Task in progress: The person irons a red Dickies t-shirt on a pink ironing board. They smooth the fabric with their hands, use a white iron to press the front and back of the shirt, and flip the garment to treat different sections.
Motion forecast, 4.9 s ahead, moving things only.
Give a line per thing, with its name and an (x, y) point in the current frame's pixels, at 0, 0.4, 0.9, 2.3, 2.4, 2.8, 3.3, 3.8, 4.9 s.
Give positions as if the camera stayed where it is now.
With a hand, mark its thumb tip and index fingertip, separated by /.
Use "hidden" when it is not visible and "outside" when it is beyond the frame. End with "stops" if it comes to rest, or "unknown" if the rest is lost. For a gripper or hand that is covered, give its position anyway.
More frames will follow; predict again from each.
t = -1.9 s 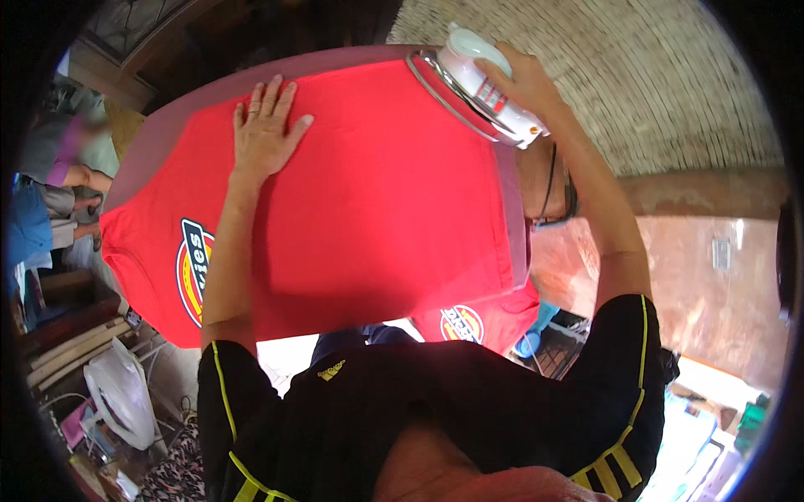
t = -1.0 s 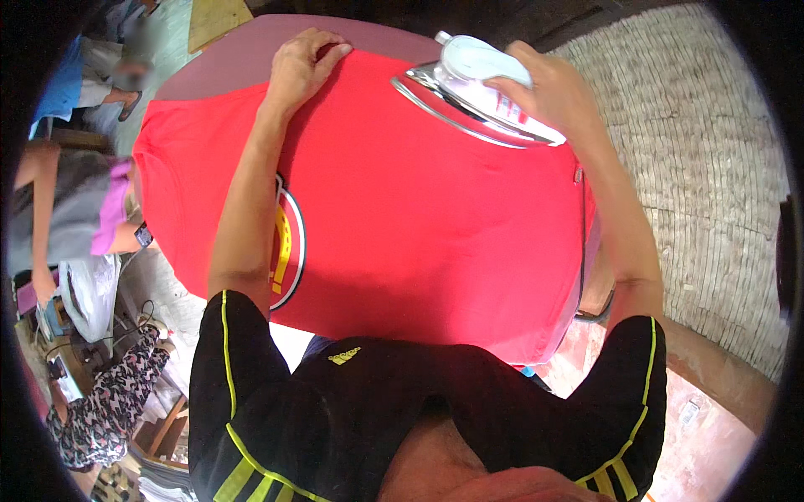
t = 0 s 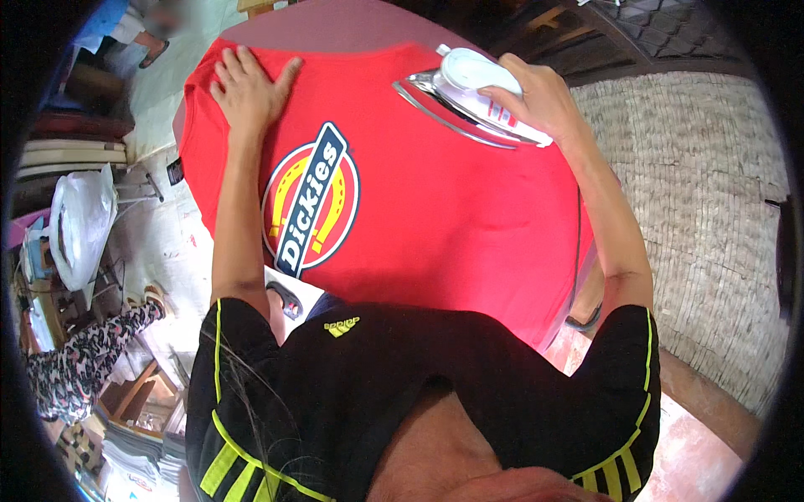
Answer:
white clothes iron: (472, 98) (412, 97) (418, 144) (409, 256) (436, 221) (505, 154) (571, 200) (540, 180) (551, 212)
red Dickies t-shirt: (383, 188) (382, 196) (384, 206) (396, 180) (394, 176) (394, 199) (410, 196) (405, 200) (412, 203)
left hand: (297, 65)/(242, 45) (286, 59)/(229, 44) (291, 52)/(229, 43) (294, 90)/(248, 57) (292, 92)/(248, 60) (420, 118)/(418, 77) (467, 108)/(461, 59) (471, 107)/(459, 53) (455, 99)/(457, 53)
right hand: (481, 92)/(500, 75) (405, 83)/(434, 64) (410, 116)/(442, 102) (422, 234)/(432, 242) (455, 195)/(460, 207) (517, 117)/(521, 120) (592, 184)/(602, 173) (569, 123)/(571, 130) (567, 195)/(576, 188)

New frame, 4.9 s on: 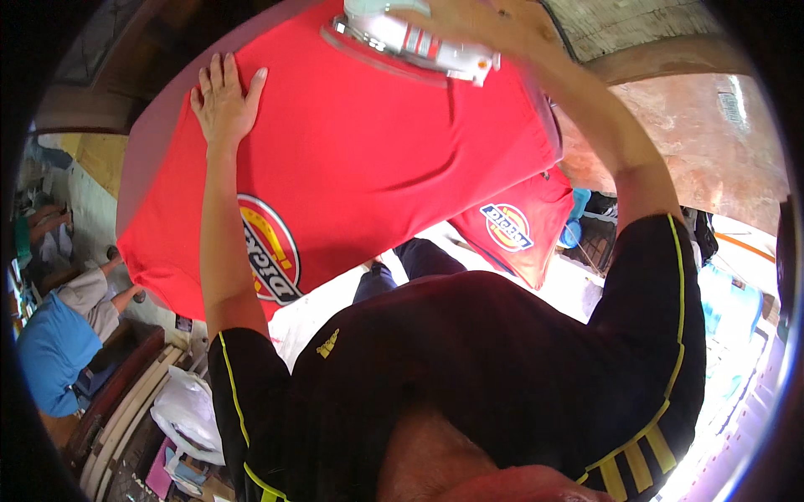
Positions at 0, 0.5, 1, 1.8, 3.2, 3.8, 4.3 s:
white clothes iron: (408, 40) (474, 30) (484, 19) (485, 60) (262, 62) (235, 81) (165, 163)
red Dickies t-shirt: (333, 157) (343, 131) (349, 133) (355, 156) (311, 164) (308, 168) (265, 175)
left hand: (262, 74)/(226, 54) (258, 80)/(222, 60) (259, 83)/(224, 61) (253, 78)/(219, 56) (197, 93)/(190, 90) (134, 226)/(130, 248) (121, 227)/(127, 222)
right hand: (394, 16)/(403, 3) (477, 11)/outside outside (477, 44)/(484, 26) (220, 47)/(244, 33) (220, 64)/(231, 44) (154, 150)/(148, 135)

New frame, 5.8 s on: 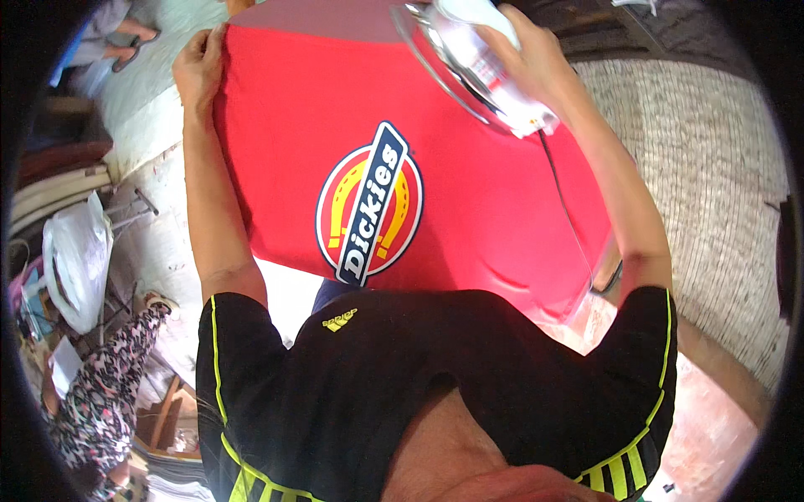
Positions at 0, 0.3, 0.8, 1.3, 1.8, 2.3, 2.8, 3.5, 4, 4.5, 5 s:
white clothes iron: (475, 65) (452, 77) (472, 153) (507, 93) (579, 282) (599, 283) (555, 208) (532, 207) (559, 241) (618, 258) (614, 260)
red Dickies t-shirt: (415, 169) (414, 175) (408, 171) (427, 176) (466, 192) (475, 193) (443, 200) (425, 194) (460, 191) (489, 212) (508, 193)
left hand: (221, 24)/(220, 36) (220, 22)/(215, 38) (218, 30)/(207, 34) (423, 105)/(417, 59) (538, 185)/(564, 149) (517, 284)/(523, 276) (527, 74)/(515, 51) (522, 72)/(505, 55) (505, 60)/(491, 41) (539, 155)/(554, 120) (586, 147)/(599, 119)
right hand: (478, 29)/(491, 21) (455, 43)/(471, 34) (485, 151)/(510, 146) (523, 43)/(536, 52) (599, 288)/(596, 278) (618, 287)/(619, 275) (565, 200)/(574, 188) (550, 217)/(561, 198) (569, 237)/(576, 222) (635, 241)/(635, 239) (632, 244)/(636, 243)

